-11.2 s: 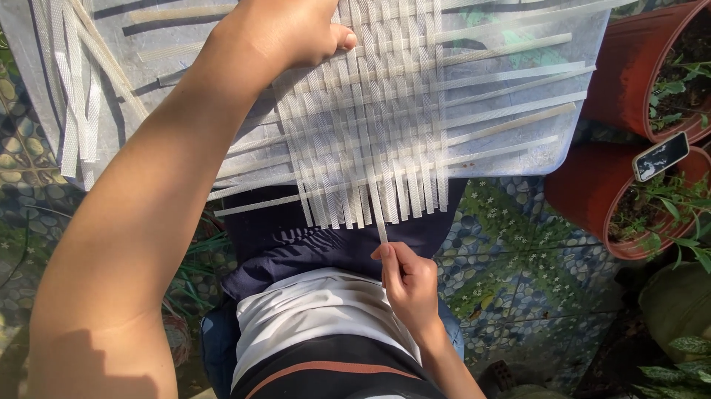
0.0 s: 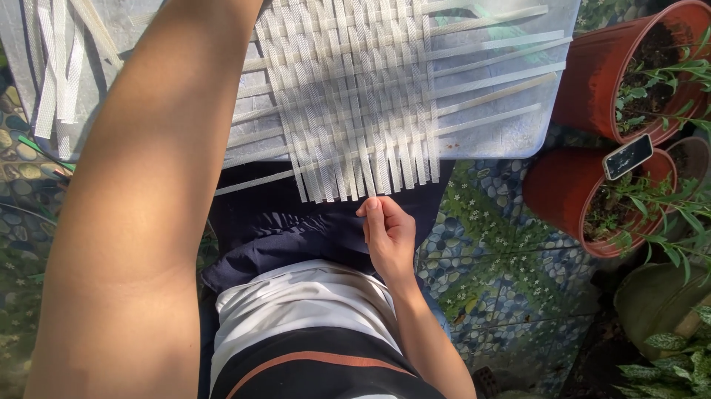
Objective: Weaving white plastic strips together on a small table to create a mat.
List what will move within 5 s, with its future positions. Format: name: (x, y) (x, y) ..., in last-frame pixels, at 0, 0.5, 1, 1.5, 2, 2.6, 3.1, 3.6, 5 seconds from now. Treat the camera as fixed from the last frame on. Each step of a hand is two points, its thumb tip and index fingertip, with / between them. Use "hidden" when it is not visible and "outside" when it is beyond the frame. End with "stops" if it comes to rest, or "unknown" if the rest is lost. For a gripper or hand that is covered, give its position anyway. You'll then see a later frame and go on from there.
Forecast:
woven white plastic strip mat: (350, 72) (350, 72) (350, 72) (341, 82) (339, 85) (344, 74) (344, 59) (344, 63) (358, 61)
right hand: (373, 201)/(356, 218) (367, 188)/(351, 208) (424, 216)/(397, 230) (373, 149)/(363, 109) (362, 148)/(358, 111) (378, 153)/(364, 108) (463, 34)/(455, 24) (472, 21)/(453, 28) outside

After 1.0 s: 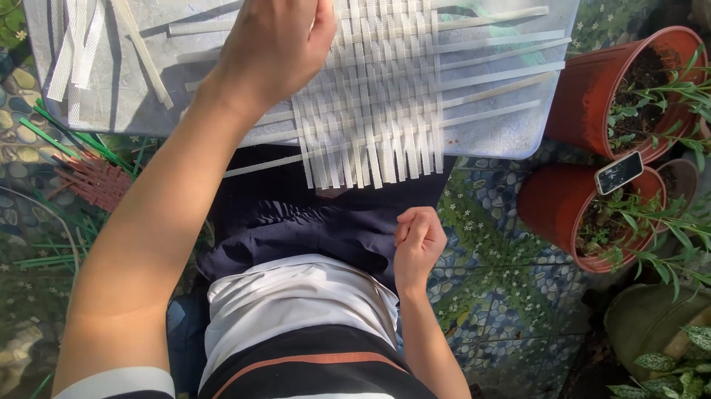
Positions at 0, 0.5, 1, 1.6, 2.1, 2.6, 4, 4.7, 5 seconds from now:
woven white plastic strip mat: (369, 67) (352, 70) (349, 74) (354, 64) (356, 47) (356, 51) (369, 51) (358, 43) (359, 35)
left hand: (309, 28)/(340, 2) (304, 160)/(311, 109) (297, 148)/(312, 101) (343, 148)/(325, 81) (255, 36)/(268, 20) (240, 11)/(259, 6) outside (337, 23)/outside (356, 5)/outside
right hand: (424, 207)/(397, 221) (378, 138)/(371, 96) (367, 136)/(366, 99) (383, 142)/(373, 95) (470, 27)/(461, 22) (478, 16)/(460, 24) outside (385, 35)/outside (381, 43)/outside

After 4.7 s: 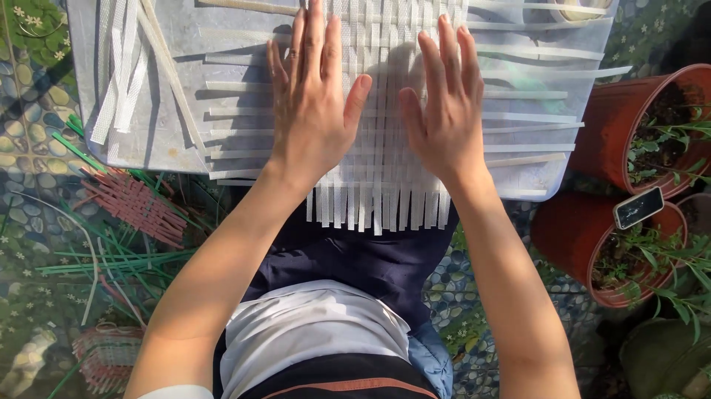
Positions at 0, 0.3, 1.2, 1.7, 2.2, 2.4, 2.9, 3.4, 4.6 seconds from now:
woven white plastic strip mat: (383, 89) (384, 79) (387, 90) (392, 106) (388, 105) (392, 102) (388, 92) (390, 89) (378, 98)
left hand: (365, 76)/(326, 20) (384, 56)/outside (384, 82)/(360, 22) (376, 84)/(358, 27) (376, 79)/(358, 27) (377, 77)/(357, 23) (375, 52)/(356, 2) (380, 58)/(357, 3) (297, 119)/(338, 71)
right hand: (411, 85)/(424, 40) (406, 91)/(416, 41) (416, 68)/(431, 18) (517, 83)/(496, 30) (461, 64)/(466, 23) (428, 70)/(442, 26) (424, 77)/(436, 31) (426, 72)/(438, 26) (388, 124)/(394, 81)

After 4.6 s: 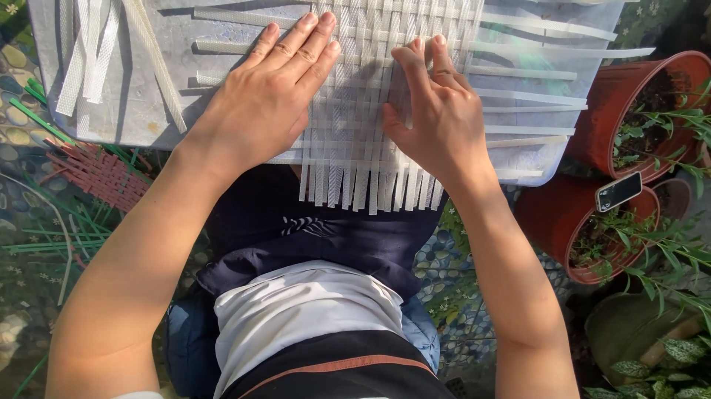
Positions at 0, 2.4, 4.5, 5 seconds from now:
woven white plastic strip mat: (380, 75) (389, 128) (381, 111) (378, 130)
left hand: (292, 96)/(338, 44) (323, 139)/(325, 129) (268, 158)/(278, 145) (308, 140)/(320, 119)

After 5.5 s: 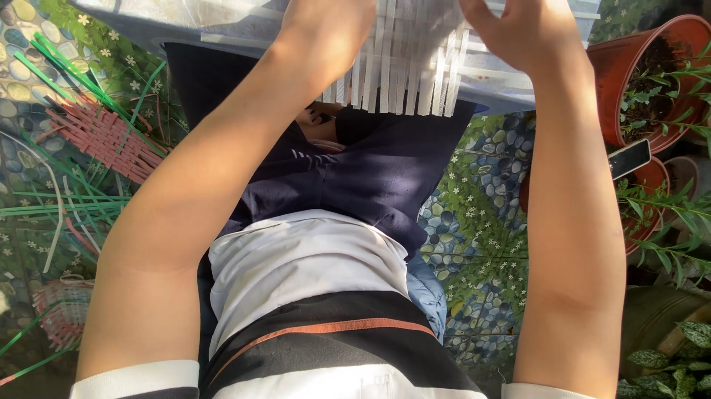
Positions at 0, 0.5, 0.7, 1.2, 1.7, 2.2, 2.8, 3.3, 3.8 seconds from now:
woven white plastic strip mat: (405, 39) outside outside outside outside outside outside outside outside
left hand: (329, 36)/(341, 4) (303, 23)/outside (267, 10)/outside outside (317, 54)/(321, 13) (333, 48)/(348, 27) (344, 56)/(352, 42) (357, 60)/(356, 37) (345, 95)/(372, 43)
right hand: outside (476, 19)/(475, 4) (509, 28)/(496, 35) (511, 22)/(478, 31) (487, 34)/(490, 18) (395, 64)/(401, 14) (396, 66)/(399, 29) (399, 64)/(401, 27) (407, 98)/(400, 48)

